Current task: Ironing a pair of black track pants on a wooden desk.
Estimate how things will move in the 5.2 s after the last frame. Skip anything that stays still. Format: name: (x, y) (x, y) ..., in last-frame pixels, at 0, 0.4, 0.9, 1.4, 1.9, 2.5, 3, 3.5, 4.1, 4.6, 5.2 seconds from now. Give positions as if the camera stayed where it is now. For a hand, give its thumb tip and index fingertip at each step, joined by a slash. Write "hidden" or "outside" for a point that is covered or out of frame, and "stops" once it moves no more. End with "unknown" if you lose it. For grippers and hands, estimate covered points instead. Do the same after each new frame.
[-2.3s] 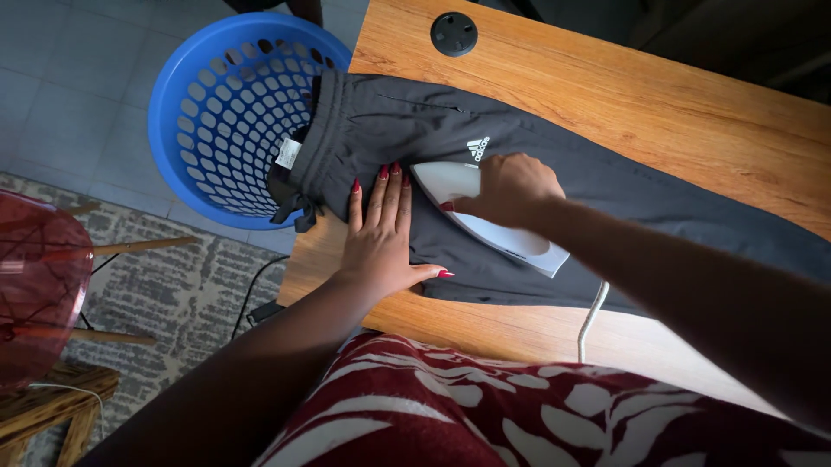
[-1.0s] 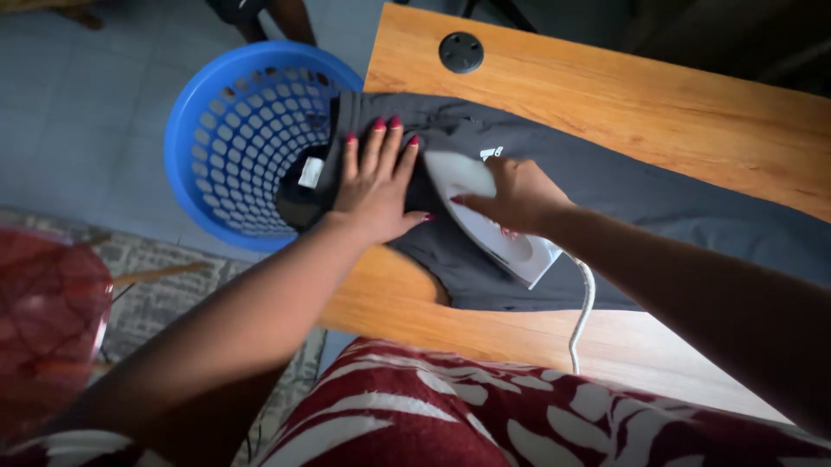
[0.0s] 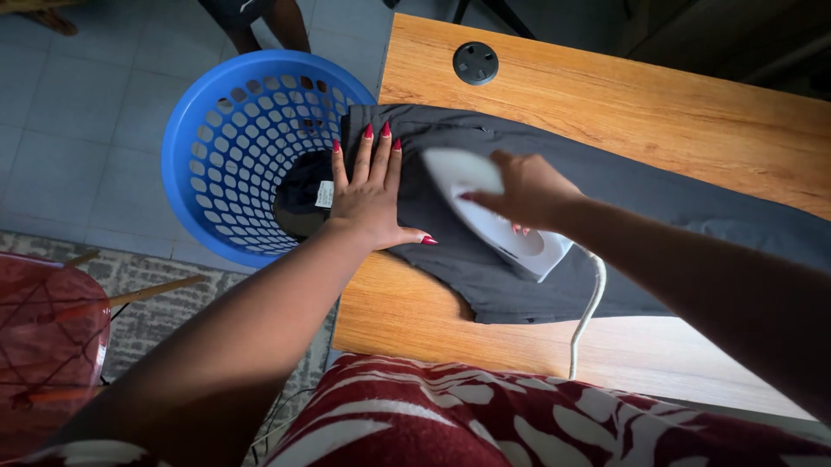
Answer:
white clothes iron: (501, 213) (557, 220) (553, 211) (611, 230) (639, 269) (676, 262) (728, 267) (763, 296) (830, 280) (794, 290) (753, 266)
left hand: (427, 244)/(394, 141) (426, 241)/(395, 139) (460, 272)/(459, 183) (453, 275)/(458, 183) (465, 275)/(469, 185) (512, 268)/(518, 179) (517, 268)/(519, 178) (528, 256)/(515, 170) (523, 253)/(512, 167) (548, 273)/(540, 189) (532, 271)/(522, 187)
right hand: (463, 199)/(492, 172) (524, 197)/(551, 188) (523, 183)/(556, 187) (587, 204)/(613, 204) (616, 243)/(641, 246) (661, 233)/(685, 249) (717, 240)/(739, 259) (761, 264)/(769, 290) outside (781, 266)/(804, 281) (729, 258)/(733, 232)

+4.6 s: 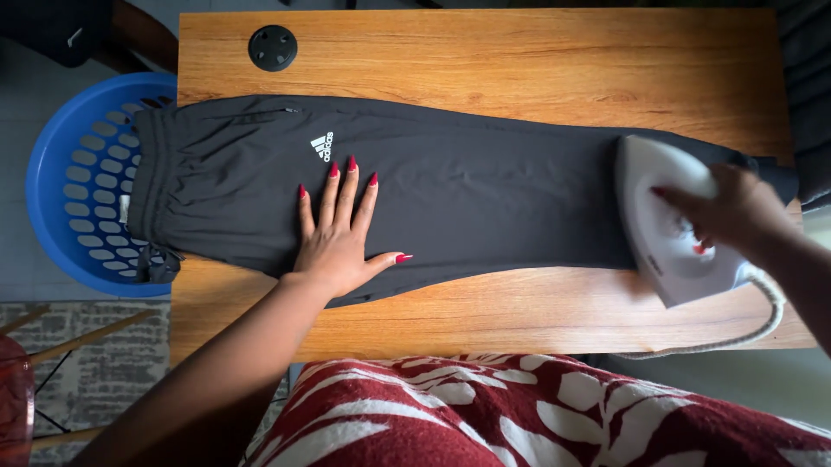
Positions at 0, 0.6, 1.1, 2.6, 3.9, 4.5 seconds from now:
white clothes iron: (680, 221) (621, 206) (556, 209) (401, 181) (466, 252) (489, 239)
left hand: (402, 258)/(372, 176) (388, 260)/(356, 178) (360, 261)/(316, 182) (322, 274)/(272, 198) (323, 285)/(278, 195) (365, 280)/(331, 219)
right hand: (659, 198)/(692, 208) (589, 204)/(603, 174) (525, 217)/(536, 172) (350, 179)/(389, 148) (428, 260)/(445, 220) (451, 246)/(465, 207)

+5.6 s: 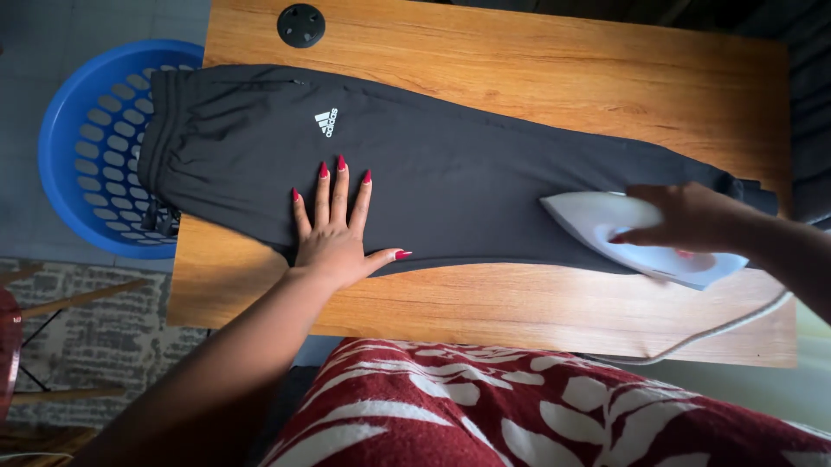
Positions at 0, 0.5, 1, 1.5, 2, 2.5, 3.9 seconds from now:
white clothes iron: (644, 237) (705, 221) (660, 204) (697, 192) (623, 221) (568, 221) hidden
left hand: (401, 255)/(365, 174) (404, 255)/(369, 174) (443, 264)/(441, 189) (442, 265)/(445, 195) (467, 321)/(479, 246) (462, 332)/(479, 256) (475, 308)/(478, 233)
right hand: (612, 247)/(617, 210) (668, 220)/(687, 187) (615, 205)/(638, 179) (655, 204)/(663, 160) (573, 229)/(592, 194) (538, 234)/(544, 185) unknown

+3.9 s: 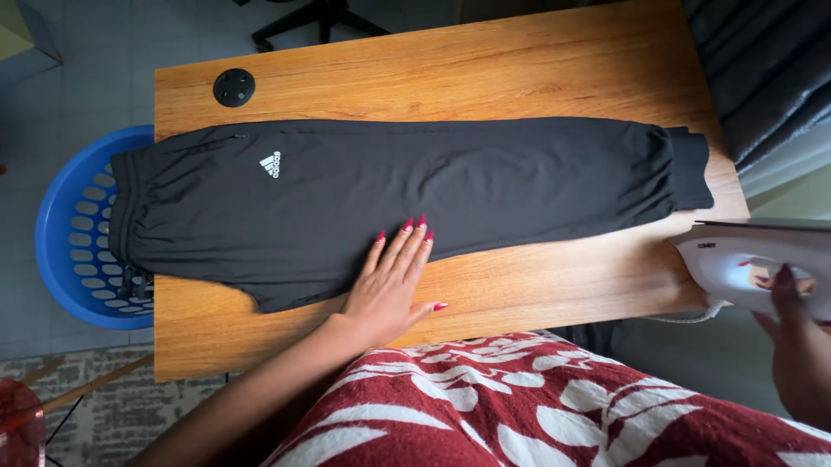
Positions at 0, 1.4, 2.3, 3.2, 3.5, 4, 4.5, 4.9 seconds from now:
black track pants: (396, 195) (393, 204) (425, 268) (444, 203) (448, 203) (449, 208) (442, 211) (434, 211)
left hand: (440, 307)/(426, 235) (249, 305)/(257, 307) (170, 244)/(184, 237) (269, 179)/(269, 167) (229, 273)/(171, 245) (196, 303)/(129, 293) (240, 328)/(160, 282) (128, 272)/(121, 280)

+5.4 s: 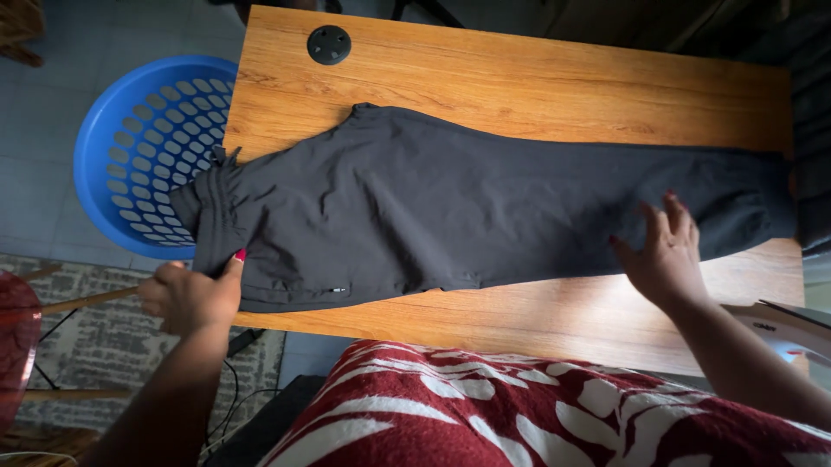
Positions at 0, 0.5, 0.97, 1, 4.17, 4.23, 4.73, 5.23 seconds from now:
black track pants: (480, 210) (481, 208) (479, 194) (478, 195) (460, 186) (460, 185) (445, 189) (468, 190)
left hand: (239, 257)/(174, 263) (240, 256)/(209, 254) (233, 225)/(175, 266) (236, 229)/(187, 267) (264, 230)/(267, 233) (263, 231)/(267, 234) (268, 234)/(266, 238) (294, 232)/(307, 257)
right hand: (616, 243)/(648, 202) (644, 216)/(691, 187) (653, 224)/(692, 192) (650, 227)/(691, 192) unknown

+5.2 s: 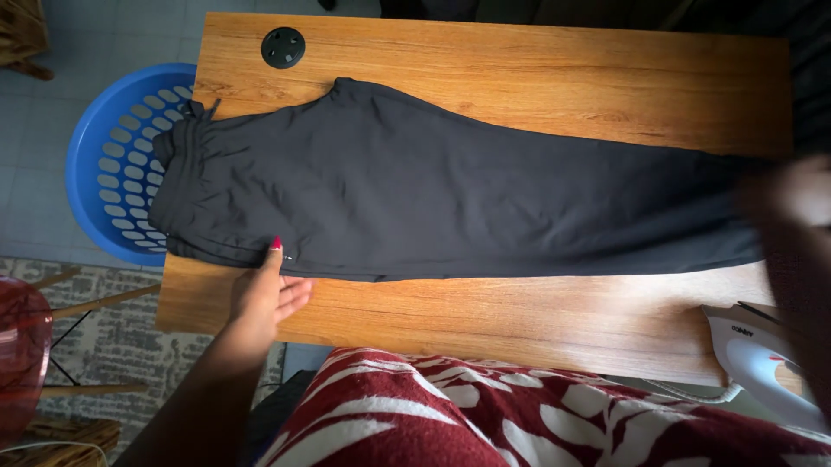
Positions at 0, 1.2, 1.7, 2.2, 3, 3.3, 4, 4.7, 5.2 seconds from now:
white clothes iron: (763, 361) (763, 361) (763, 361) (576, 291) (441, 241) (432, 252) (447, 233) (383, 188) (334, 202)
black track pants: (461, 197) (454, 191) (454, 191) (454, 191) (454, 191) (454, 191) (454, 191) (394, 208) (395, 221)
left hand: (279, 248)/(294, 272) (395, 276)/(376, 202) (415, 299)/(419, 227) (406, 287)/(390, 219) (354, 269)/(308, 204) (355, 272)/(302, 209) (335, 296)/(307, 236) (291, 256)/(282, 217) (268, 243)/(222, 169)
right hand: (795, 160)/(819, 175) (741, 240)/(814, 176) unknown

